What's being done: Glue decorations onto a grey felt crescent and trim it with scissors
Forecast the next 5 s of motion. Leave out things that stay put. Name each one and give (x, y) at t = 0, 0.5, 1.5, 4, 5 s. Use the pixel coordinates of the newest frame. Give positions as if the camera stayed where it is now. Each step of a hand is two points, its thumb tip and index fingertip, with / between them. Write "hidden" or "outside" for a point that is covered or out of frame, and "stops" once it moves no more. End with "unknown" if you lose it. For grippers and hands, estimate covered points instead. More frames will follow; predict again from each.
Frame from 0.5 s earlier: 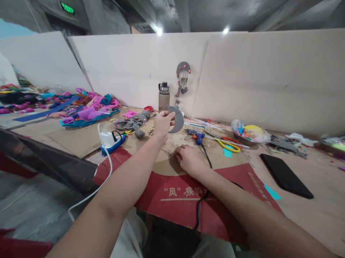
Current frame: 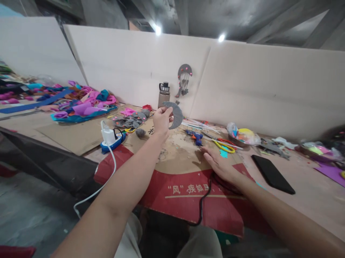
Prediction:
grey felt crescent: (177, 115) (177, 116) (178, 118) (184, 123) (189, 129)
scissors with yellow and red handles: (222, 144) (222, 144) (222, 144) (268, 158) (218, 138)
left hand: (173, 107)/(169, 111) (173, 107)/(169, 111) (176, 110)/(172, 112) (185, 118)/(181, 119) (191, 123)/(186, 122)
right hand: (202, 151)/(197, 147) (184, 180)/(173, 160) (187, 257)/(162, 230) (288, 163)/(282, 156) (211, 139)/(210, 134)

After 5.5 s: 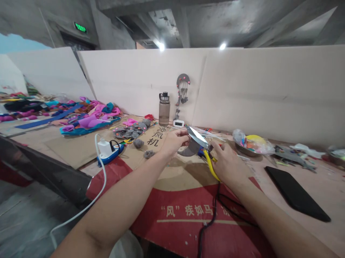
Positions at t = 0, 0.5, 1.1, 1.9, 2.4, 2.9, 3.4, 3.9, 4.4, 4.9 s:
right hand: (211, 155)/(210, 143) (212, 153)/(210, 145) (212, 155)/(210, 147) (213, 156)/(210, 150) (213, 156)/(210, 148) (214, 156)/(210, 149) (215, 157)/(210, 150) (213, 155)/(208, 148) (215, 154)/(212, 149) (213, 154)/(211, 149)

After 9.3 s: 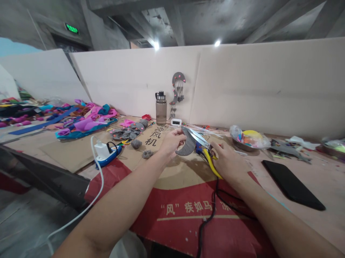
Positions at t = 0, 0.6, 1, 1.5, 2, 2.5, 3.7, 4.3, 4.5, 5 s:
grey felt crescent: (189, 145) (189, 145) (188, 142) (187, 143) (188, 146) (188, 147) (193, 143) (201, 146) (198, 144) (192, 141)
scissors with yellow and red handles: (205, 146) (205, 147) (208, 146) (206, 146) (204, 147) (203, 148) (214, 145) (222, 142) (219, 141) (205, 145)
left hand: (187, 139)/(188, 133) (188, 139)/(188, 133) (186, 138)/(186, 133) (187, 138)/(187, 133) (189, 138)/(189, 134) (188, 138)/(189, 135) (190, 138)/(187, 135) (205, 143)/(200, 142) (201, 141)/(198, 138) (196, 135)/(191, 131)
right hand: (215, 153)/(211, 146) (216, 154)/(211, 147) (214, 151)/(210, 145) (215, 152)/(211, 146) (214, 153)/(210, 147) (213, 154)/(208, 147) (207, 149)/(208, 144) (207, 148)/(212, 140) (209, 144)/(211, 138) (210, 155)/(209, 140)

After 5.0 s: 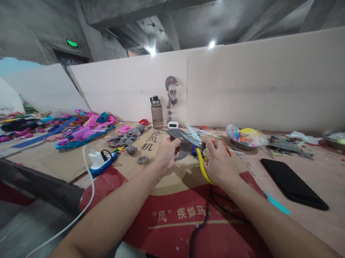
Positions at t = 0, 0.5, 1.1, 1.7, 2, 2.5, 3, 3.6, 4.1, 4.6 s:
grey felt crescent: (183, 144) (186, 148) (187, 149) (185, 153) (186, 152) (186, 152) (187, 151) (186, 147) (186, 149) (187, 150)
left hand: (186, 138)/(182, 135) (189, 141)/(185, 135) (189, 142)/(186, 136) (187, 147)/(185, 142) (188, 144)/(185, 138) stops
right hand: (204, 157)/(202, 142) (203, 156)/(202, 143) (203, 156)/(202, 143) (200, 159)/(200, 150) (201, 159)/(201, 147) (202, 158)/(202, 146) (202, 159)/(201, 147) (202, 154)/(200, 147) (201, 156)/(201, 145) (203, 156)/(202, 143)

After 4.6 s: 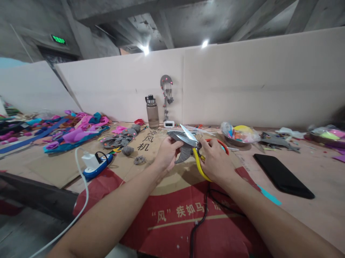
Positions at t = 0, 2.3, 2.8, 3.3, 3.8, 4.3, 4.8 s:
scissors with yellow and red handles: (196, 145) hidden (207, 142) (206, 141) (197, 144) stops
left hand: (186, 142)/(182, 137) (188, 142)/(185, 137) (192, 143)/(189, 140) (189, 140)/(186, 140) (182, 136)/(181, 134) stops

